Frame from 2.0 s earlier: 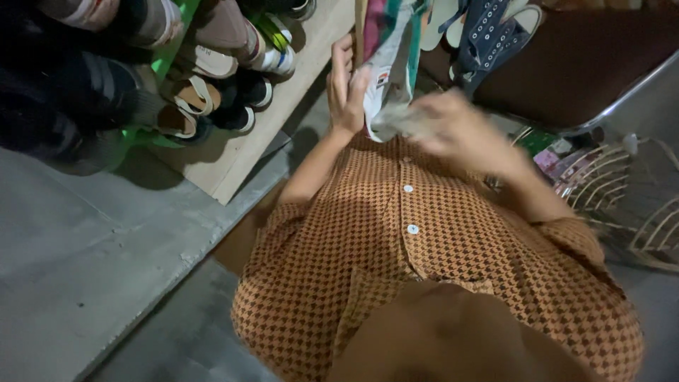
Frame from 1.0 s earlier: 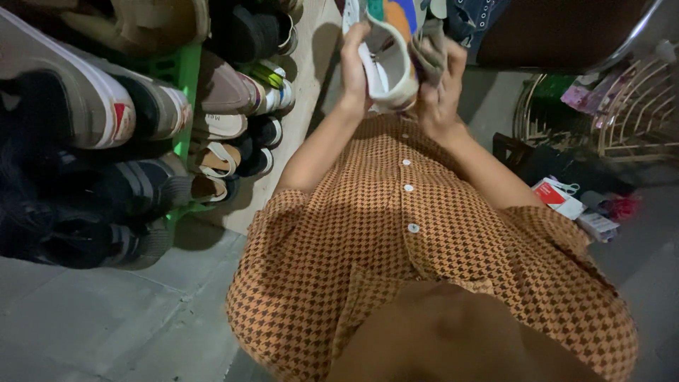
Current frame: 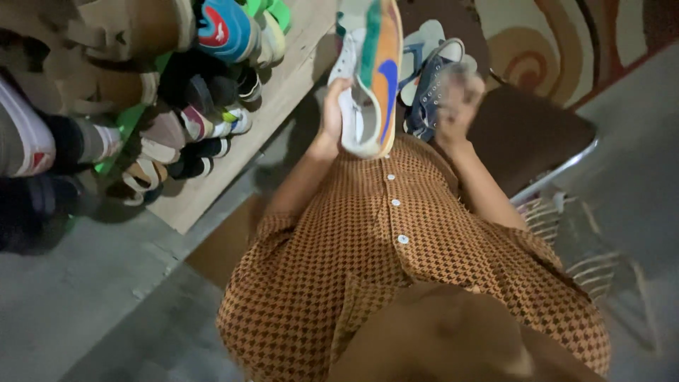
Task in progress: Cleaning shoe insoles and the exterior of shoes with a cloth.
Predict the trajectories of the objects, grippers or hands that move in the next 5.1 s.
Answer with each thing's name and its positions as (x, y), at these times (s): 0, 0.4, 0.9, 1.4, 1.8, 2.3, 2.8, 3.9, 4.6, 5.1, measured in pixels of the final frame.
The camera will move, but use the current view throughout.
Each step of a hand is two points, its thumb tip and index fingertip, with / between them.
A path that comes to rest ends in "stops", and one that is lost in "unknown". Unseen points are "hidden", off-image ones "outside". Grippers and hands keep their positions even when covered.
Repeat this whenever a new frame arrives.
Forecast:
multicolored sneaker: (369, 72) (382, 50) (342, 5) outside outside (339, 37) (323, 89) (308, 161) (246, 173) (257, 173)
gray cleaning cloth: (454, 85) (403, 61) outside outside outside stops
left hand: (348, 82)/(368, 77) (361, 71)/(369, 37) (337, 27)/(331, 3) (336, 21)/outside (339, 19)/outside (334, 75)/(308, 33) (322, 132)/(285, 92) (294, 204)/(289, 218) (255, 200)/(216, 168) (258, 202)/(227, 168)
right hand: (433, 91)/(428, 86) (417, 58)/(412, 29) outside outside (350, 29)/outside (339, 98)/(340, 55) (396, 80)/(391, 78) (354, 132)/(362, 103) (273, 195)/(256, 194) (291, 195)/(255, 193)

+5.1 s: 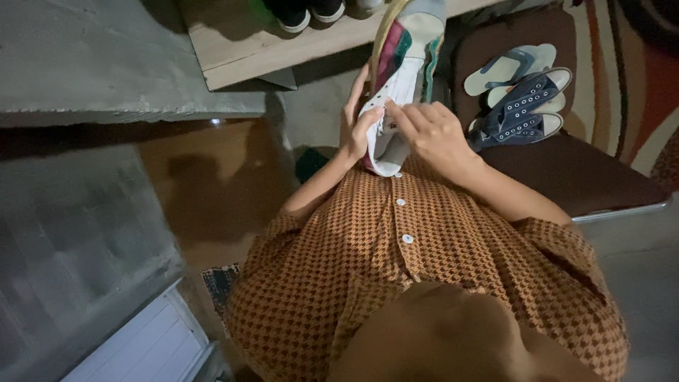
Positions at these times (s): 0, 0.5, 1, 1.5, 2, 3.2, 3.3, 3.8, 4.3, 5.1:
multicolored sneaker: (400, 83) (393, 80) (398, 65) (423, 55) (547, 31) outside outside outside outside outside
left hand: (375, 112)/(366, 63) (370, 109)/(358, 64) (368, 93)/(384, 68) (422, 90)/(382, 45) (471, 121)/outside (510, 87)/outside (513, 94)/outside (524, 106)/outside (523, 97)/outside (530, 93)/outside
right hand: (412, 124)/(391, 98) (394, 142)/(379, 114) (393, 172)/(423, 131) (400, 147)/(467, 118) (467, 186)/(578, 163) (550, 89)/outside (550, 80)/outside (533, 111)/outside (544, 96)/outside (543, 84)/outside

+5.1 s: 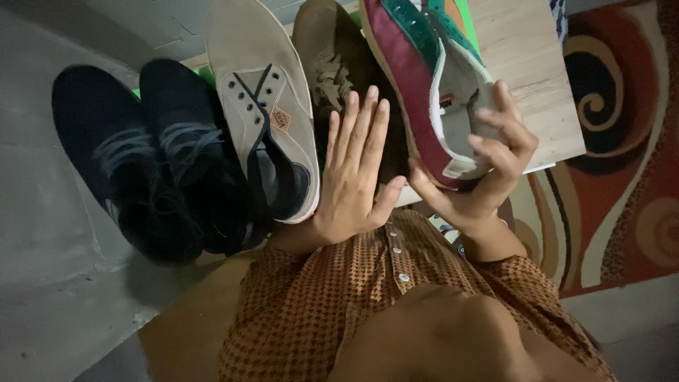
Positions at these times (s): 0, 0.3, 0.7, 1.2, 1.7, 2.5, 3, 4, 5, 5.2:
navy canvas sneaker: (472, 236) (472, 236) (472, 236) (472, 236) (472, 236) (472, 236) (464, 229) (463, 231) (396, 175) (394, 164)
navy canvas sneaker: (503, 251) (503, 251) (503, 251) (503, 251) (503, 251) (503, 251) (503, 251) (475, 273) (415, 186) (415, 186)
left hand: (403, 174)/(379, 104) (400, 175)/(376, 104) (399, 182)/(377, 111) (449, 232)/(459, 190) (449, 252)/(459, 229) (435, 255)/(433, 237) (437, 245)/(426, 236) (437, 253)/(429, 248) (390, 191)/(389, 191) (390, 181)/(387, 178)
right hand: (411, 166)/(474, 140) (409, 168)/(484, 127) (410, 168)/(483, 127) (485, 213)/(526, 191) (483, 261)/(494, 251) (447, 263)/(458, 262) (432, 260)/(441, 254) (464, 287)/(456, 284) (419, 207)/(421, 193) (416, 180)/(423, 166)

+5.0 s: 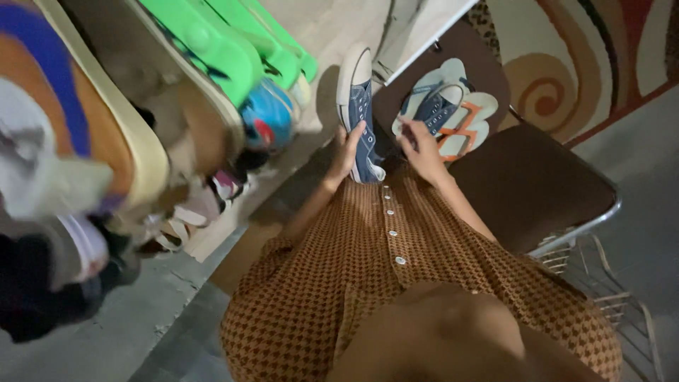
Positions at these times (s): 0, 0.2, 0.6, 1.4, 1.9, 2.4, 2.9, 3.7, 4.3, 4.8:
gray cleaning cloth: (401, 30) (401, 30) (406, 29) (354, 163) (291, 229) (224, 254) (188, 312) (220, 280) (197, 312) (180, 319)
navy canvas sneaker: (359, 115) (351, 102) (349, 90) (335, 148) (263, 235) (184, 284) (192, 275) (186, 297) (195, 280) (193, 280)
left hand: (363, 124)/(364, 120) (359, 114)/(356, 106) (349, 99)/(355, 102) (341, 153)/(346, 155) (278, 222)/(290, 208) (193, 260)/(223, 236) (204, 253)/(233, 229) (189, 263)/(226, 241) (205, 258)/(230, 226) (192, 256)/(226, 230)
right hand: (400, 137)/(400, 117) (392, 101)/(397, 79) (396, 57)/(426, 15) (354, 192)/(367, 161) (312, 231)/(319, 213) (253, 245)/(260, 225) (243, 288)/(219, 272) (246, 269)/(248, 229) (236, 287)/(226, 257) (248, 283)/(199, 280)

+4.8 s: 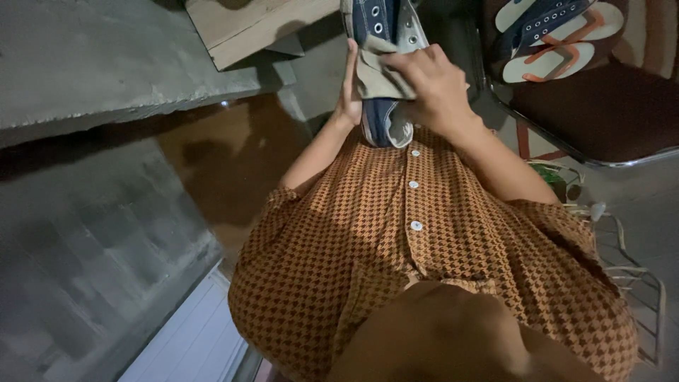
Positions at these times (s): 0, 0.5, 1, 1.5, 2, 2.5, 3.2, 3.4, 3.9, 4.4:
gray cleaning cloth: (382, 72) (418, 90) (458, 110) (502, 131) (550, 25) (522, 13) (508, 15) (396, 119) (427, 123) (438, 112)
navy canvas sneaker: (382, 51) (386, 69) (398, 59) (442, 66) (456, 57) (411, 47) (405, 46) (393, 39) (406, 38) (446, 26)
left hand: (346, 45)/(386, 39) (356, 41)/(390, 45) (396, 78)/(371, 23) (391, 57)/(417, 46) (394, 59)/(415, 14) (381, 50)/(391, 34) (378, 46)/(401, 44) (373, 41)/(391, 31) (398, 44)/(374, 15) (432, 28)/outside
right hand: (402, 103)/(384, 56) outside (441, 31)/outside (492, 102)/(488, 74) (466, 62)/(503, 21) (476, 38)/outside (472, 39)/(474, 20) (404, 141)/(393, 113) (443, 151)/(432, 146) (456, 138)/(449, 114)

